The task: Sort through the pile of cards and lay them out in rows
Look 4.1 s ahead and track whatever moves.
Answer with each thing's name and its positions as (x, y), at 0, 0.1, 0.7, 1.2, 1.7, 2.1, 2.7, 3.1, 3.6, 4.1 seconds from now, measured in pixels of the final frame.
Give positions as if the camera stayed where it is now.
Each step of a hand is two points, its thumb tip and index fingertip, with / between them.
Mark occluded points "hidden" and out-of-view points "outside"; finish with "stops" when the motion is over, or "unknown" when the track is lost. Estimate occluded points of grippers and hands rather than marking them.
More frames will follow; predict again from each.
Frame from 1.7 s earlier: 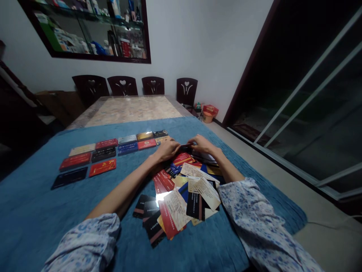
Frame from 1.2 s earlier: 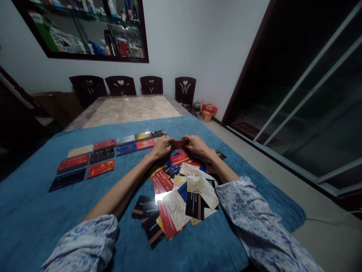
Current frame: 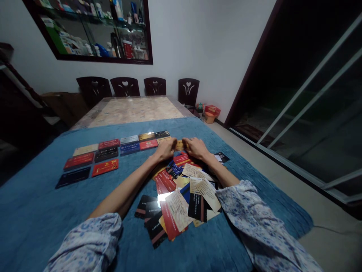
gold card: (179, 145) (179, 145) (179, 145) (179, 145) (177, 145) (168, 141) (150, 135) (145, 135) stops
left hand: (172, 149)/(177, 145) (172, 149)/(177, 145) (172, 151)/(176, 147) (173, 150)/(174, 146) (171, 150)/(173, 146) (164, 147)/(164, 143) (146, 141)/(146, 138) (140, 142)/(141, 139) stops
right hand: (187, 148)/(183, 141) (187, 148)/(182, 141) (185, 150)/(183, 143) (186, 150)/(184, 144) (185, 150)/(183, 145) (177, 145)/(175, 140) (159, 138)/(157, 134) (153, 138)/(152, 136) stops

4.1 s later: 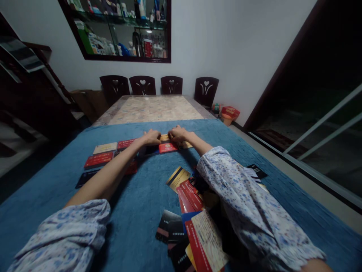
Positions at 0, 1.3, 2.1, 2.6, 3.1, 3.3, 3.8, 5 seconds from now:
red card with pale lettering: (206, 168) (206, 168) (206, 168) (206, 167) (204, 166) (205, 167) (204, 164) (196, 156)
left hand: (159, 144)/(160, 142) (170, 142)/(175, 140) (196, 164)/(200, 163) (201, 174)/(198, 174) (201, 173)/(195, 172) (199, 172)/(195, 171) (195, 167)/(196, 167) (183, 158)/(191, 150)
right hand: (172, 141)/(169, 138) (188, 142)/(184, 142) (211, 161)/(209, 161) (213, 167)/(206, 165) (211, 167)/(204, 164) (210, 166)/(204, 163) (210, 163)/(204, 161) (206, 157)/(199, 149)

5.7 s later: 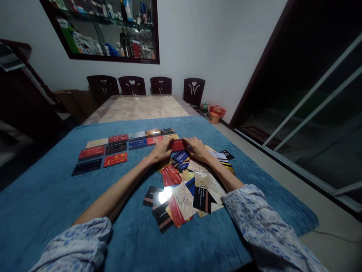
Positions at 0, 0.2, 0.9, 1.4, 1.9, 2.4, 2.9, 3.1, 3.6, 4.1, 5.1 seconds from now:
red card with pale lettering: (178, 145) (178, 145) (179, 146) (178, 147) (178, 149) (174, 152) (167, 153) (163, 154) (148, 156) (130, 156) (98, 153)
left hand: (169, 151)/(175, 142) (170, 151)/(176, 141) (171, 152)/(175, 143) (171, 153)/(173, 147) (170, 155)/(172, 149) (166, 158)/(168, 152) (159, 160)/(162, 154) (155, 161)/(158, 155) (140, 163)/(144, 155) (122, 164)/(127, 155) (89, 161)/(96, 150)
right hand: (186, 147)/(181, 139) (185, 150)/(182, 139) (185, 151)/(181, 141) (184, 152)/(182, 144) (184, 154)/(181, 145) (181, 156)/(177, 148) (174, 159)/(172, 151) (170, 160)/(168, 152) (156, 160)/(154, 154) (139, 161)/(138, 154) (108, 157)/(109, 148)

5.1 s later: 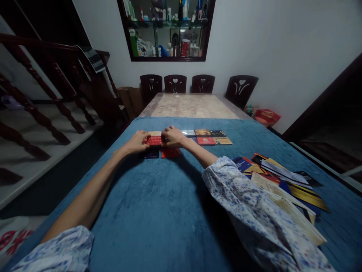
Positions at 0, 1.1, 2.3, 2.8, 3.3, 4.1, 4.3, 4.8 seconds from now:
left hand: (148, 146)/(152, 138) (144, 146)/(149, 141) (145, 144)/(149, 139) (146, 147)/(149, 143) (146, 147)/(147, 143) (150, 139)/(151, 140) (156, 140)/(157, 142) (178, 149)/(180, 149)
right hand: (163, 146)/(163, 138) (159, 146)/(159, 142) (159, 145)/(159, 142) (158, 145)/(159, 142) (158, 144)/(158, 141) (166, 141)/(166, 142) (174, 140)/(173, 143) (201, 142)/(199, 145)

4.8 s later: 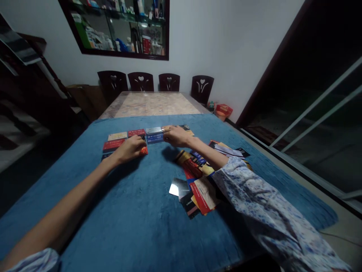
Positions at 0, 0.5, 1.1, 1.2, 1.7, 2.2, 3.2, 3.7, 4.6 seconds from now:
blue card with white lettering: (196, 154) (196, 154) (201, 152) (201, 151) (201, 148) (200, 144) (197, 139) (196, 140) (193, 141)
left hand: (144, 149)/(146, 149) (169, 150)/(174, 152) (198, 156)/(194, 154) (199, 157)/(195, 154) (196, 152)/(194, 153) (190, 145)/(192, 147) (186, 145)/(190, 144) (187, 141)/(190, 139) (181, 143)/(185, 137)
right hand: (166, 139)/(165, 142) (194, 142)/(192, 144) (206, 149)/(197, 147) (207, 150)/(197, 147) (206, 149)/(197, 146) (202, 144)/(197, 144) (198, 136)/(195, 135) (194, 138)/(190, 136) (197, 141)/(192, 140)

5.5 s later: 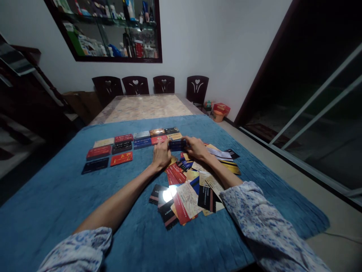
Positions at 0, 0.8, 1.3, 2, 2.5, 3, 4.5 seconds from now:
blue card with white lettering: (177, 145) (176, 146) (175, 147) (166, 148) (150, 145) (142, 142) (143, 142)
left hand: (167, 150)/(172, 142) (171, 152)/(172, 139) (169, 153)/(171, 142) (160, 156)/(163, 147) (143, 152)/(146, 144) (136, 148)/(138, 142) (136, 148)/(139, 145)
right hand: (187, 148)/(181, 140) (185, 149)/(181, 138) (183, 150)/(179, 140) (174, 154)/(171, 144) (158, 150)/(156, 141) (149, 146)/(148, 140) (150, 148)/(150, 141)

